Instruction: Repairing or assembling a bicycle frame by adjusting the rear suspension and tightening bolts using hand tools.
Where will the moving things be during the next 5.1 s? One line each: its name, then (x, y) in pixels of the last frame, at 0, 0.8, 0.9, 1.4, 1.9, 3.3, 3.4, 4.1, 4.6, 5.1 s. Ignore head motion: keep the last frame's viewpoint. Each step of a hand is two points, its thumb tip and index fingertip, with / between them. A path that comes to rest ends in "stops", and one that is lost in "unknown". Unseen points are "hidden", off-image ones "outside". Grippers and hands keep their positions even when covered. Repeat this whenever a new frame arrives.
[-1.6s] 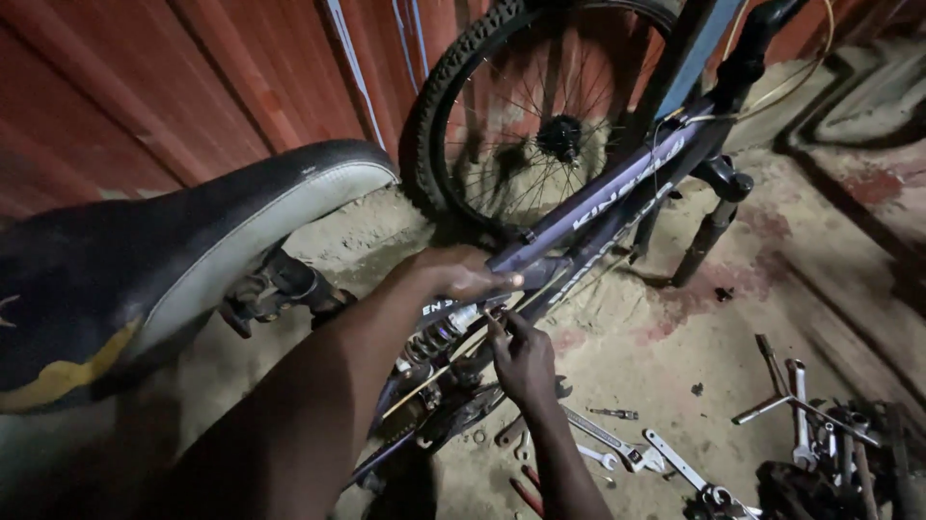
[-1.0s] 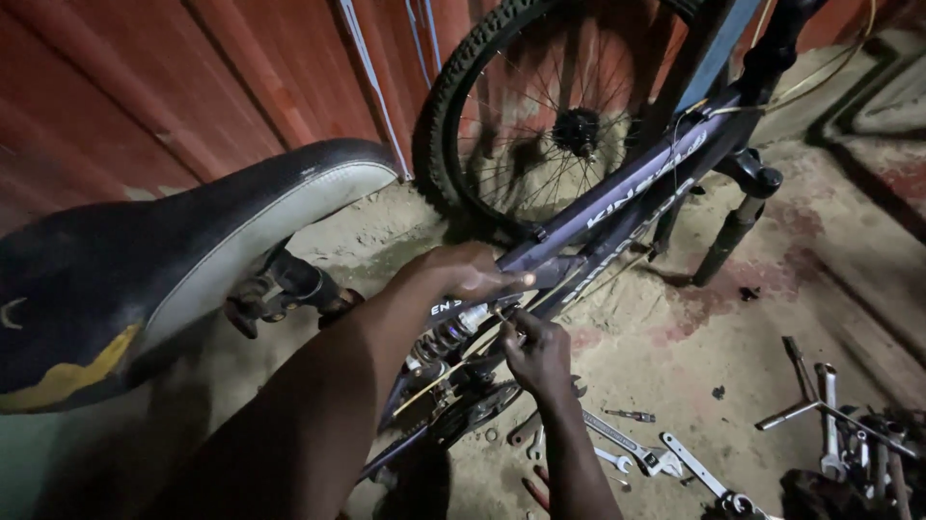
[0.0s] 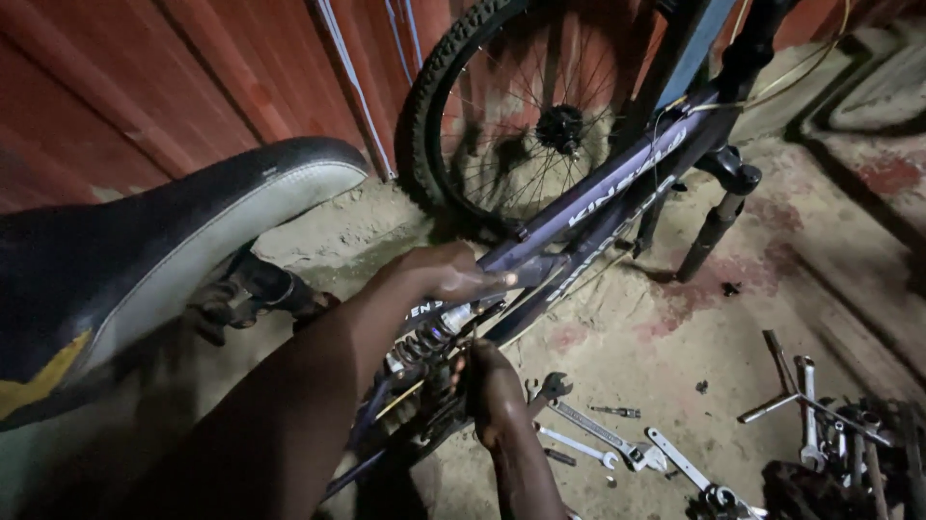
folding hex key multi-tool: (466, 364) (464, 365) (464, 365) (464, 354) (484, 331) (498, 363) (495, 378) (498, 333) (486, 324) (496, 328)
left hand: (512, 284)/(469, 292) (518, 286)/(465, 292) (519, 286)/(466, 293) (517, 289)/(468, 296) (519, 279)/(476, 286) (516, 285)/(487, 284) (514, 284)/(484, 289) (526, 285)/(473, 288) (516, 284)/(484, 286) (515, 279)/(483, 278)
right hand: (485, 341)/(464, 347) (495, 329)/(492, 338) (495, 329)/(493, 338) (495, 322)/(494, 328) (497, 323)/(475, 333) (502, 338)/(486, 330) (494, 341)/(474, 333) (479, 328)/(479, 353) (474, 328)/(483, 327) (484, 337)/(490, 326)

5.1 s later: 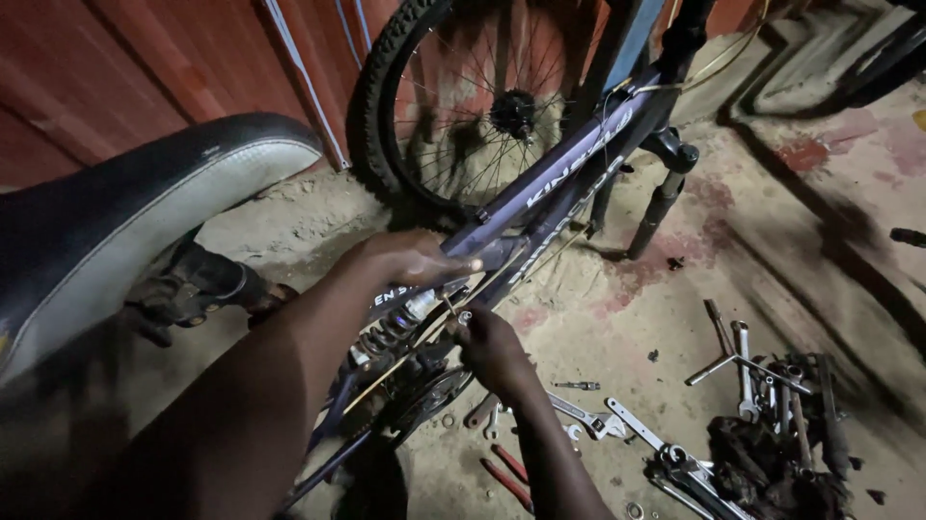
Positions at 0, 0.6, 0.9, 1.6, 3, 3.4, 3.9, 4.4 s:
folding hex key multi-tool: (462, 318) (464, 323) (479, 338) (432, 343) (454, 322) (458, 316) (469, 325) (425, 345)
left hand: (476, 268)/(446, 270) (477, 270)/(436, 280) (467, 272)/(432, 267) (478, 270)/(433, 282) (474, 276)/(431, 282) (473, 276)/(433, 274) (462, 277)/(434, 273) (456, 276)/(445, 269)
right hand: (451, 327)/(456, 317) (453, 318)/(456, 314) (479, 328)/(466, 353) (451, 309)/(447, 320) (461, 307)/(445, 323) (450, 309)/(454, 313) (460, 313)/(459, 324) (457, 319)/(440, 320)

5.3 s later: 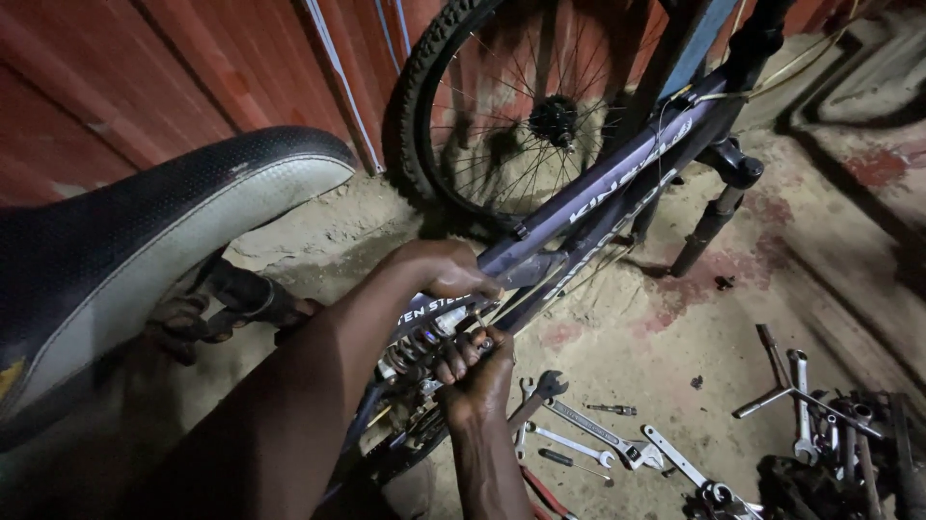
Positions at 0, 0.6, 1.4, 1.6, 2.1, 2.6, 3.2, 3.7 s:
folding hex key multi-tool: (463, 361) (461, 360) (495, 333) (490, 327) (498, 340) (490, 364) hidden hidden
left hand: (497, 305)/(466, 298) (497, 302)/(464, 295) (493, 293)/(469, 286) (497, 299)/(471, 289) (511, 288)/(476, 280) (508, 297)/(463, 281) (503, 341)/(472, 286) outside
right hand: (492, 330)/(486, 341) (492, 328)/(493, 336) (486, 330)/(488, 342) (486, 333)/(493, 329) (481, 330)/(486, 341) (480, 368)/(484, 372) (544, 499)/outside outside

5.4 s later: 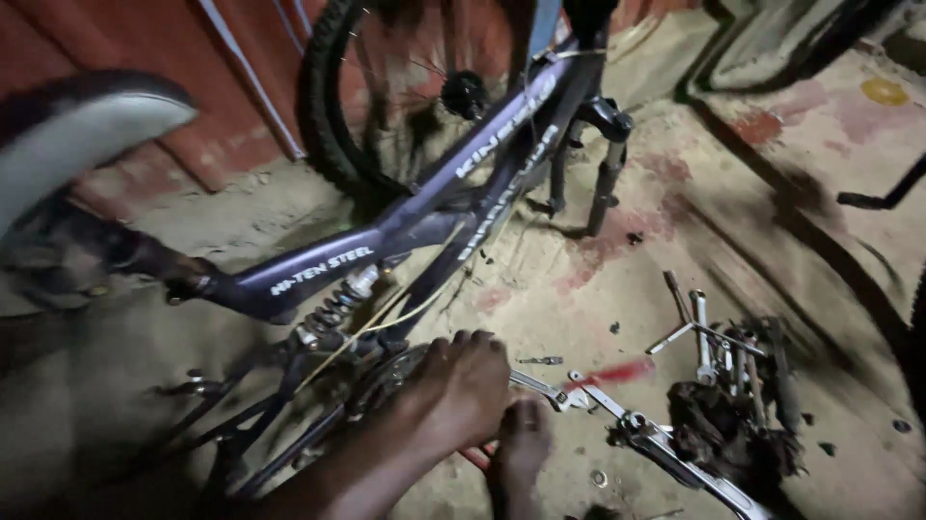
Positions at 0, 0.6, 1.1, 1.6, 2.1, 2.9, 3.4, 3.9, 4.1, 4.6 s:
folding hex key multi-tool: hidden (518, 422) (506, 427) (487, 448) (516, 428) (463, 465) (508, 467) hidden hidden hidden
red-handled screwdriver: (596, 378) (477, 360) (471, 363) (459, 356) (458, 354) (463, 372) (551, 402) (606, 379) (616, 370) (616, 370)
left hand: (487, 374)/(472, 362) (461, 350)/(473, 353) (469, 363)/(474, 366) (444, 276)/(427, 286) (336, 260)/(327, 229) (369, 275)/(349, 230) (421, 280)/(383, 248) (434, 281)/(411, 245) (438, 283)/(431, 250) (391, 255)/(367, 246)
right hand: (515, 413)/(517, 400) (564, 376)/(520, 365) (504, 386)/(500, 377) (509, 387)/(498, 386) (502, 391)/(508, 382) (508, 407)/(490, 416) (554, 436)/(542, 435) (613, 432)/(597, 426) (526, 434)/(536, 438) (494, 459)/(502, 449)

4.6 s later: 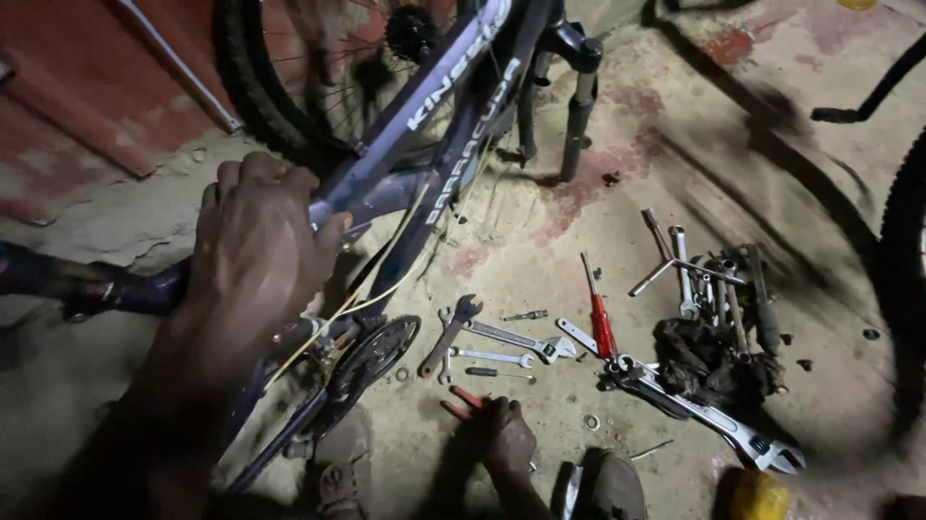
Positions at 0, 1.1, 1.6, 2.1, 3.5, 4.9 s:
folding hex key multi-tool: hidden (362, 314) (355, 290) (349, 319) (293, 394) (270, 411)
red-handled pliers: (472, 409) (571, 383) stops
left hand: (334, 222)/(307, 214) (300, 216)/(300, 226) (311, 228)/(306, 221) (353, 213)/(329, 222) (315, 267)/(309, 245) (242, 328)/(259, 342)
right hand: (484, 416)/(491, 405) (376, 288)/(360, 300) (371, 259)/(363, 279) (361, 286)/(355, 303) (317, 352)/(299, 366) (306, 349)/(292, 363)

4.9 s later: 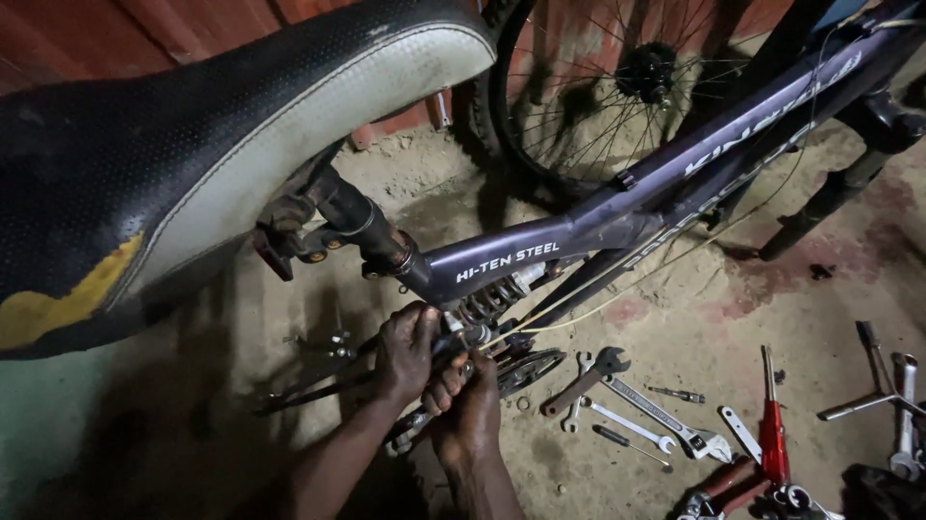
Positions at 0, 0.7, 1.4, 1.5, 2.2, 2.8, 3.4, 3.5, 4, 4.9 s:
folding hex key multi-tool: (431, 404) (442, 395) (444, 393) (445, 396) (443, 402) (448, 393) (445, 393) (447, 394) (438, 392) (466, 364)
left hand: (430, 313)/(436, 330) (417, 311)/(437, 317) (436, 321)/(445, 327) (436, 320)/(449, 319) (437, 320)/(448, 310) (440, 319)/(441, 323) (437, 322)/(438, 327) (440, 322)/(439, 327) (441, 319)/(439, 324) (445, 320)/(446, 327)
right hand: (478, 354)/(463, 364) (475, 355)/(469, 360) (473, 344)/(464, 364) (472, 346)/(463, 363) (480, 359)/(461, 375) (478, 355)/(485, 371) (478, 355)/(483, 365) (476, 350)/(484, 365) (478, 348)/(467, 359) (463, 337)/(435, 349)

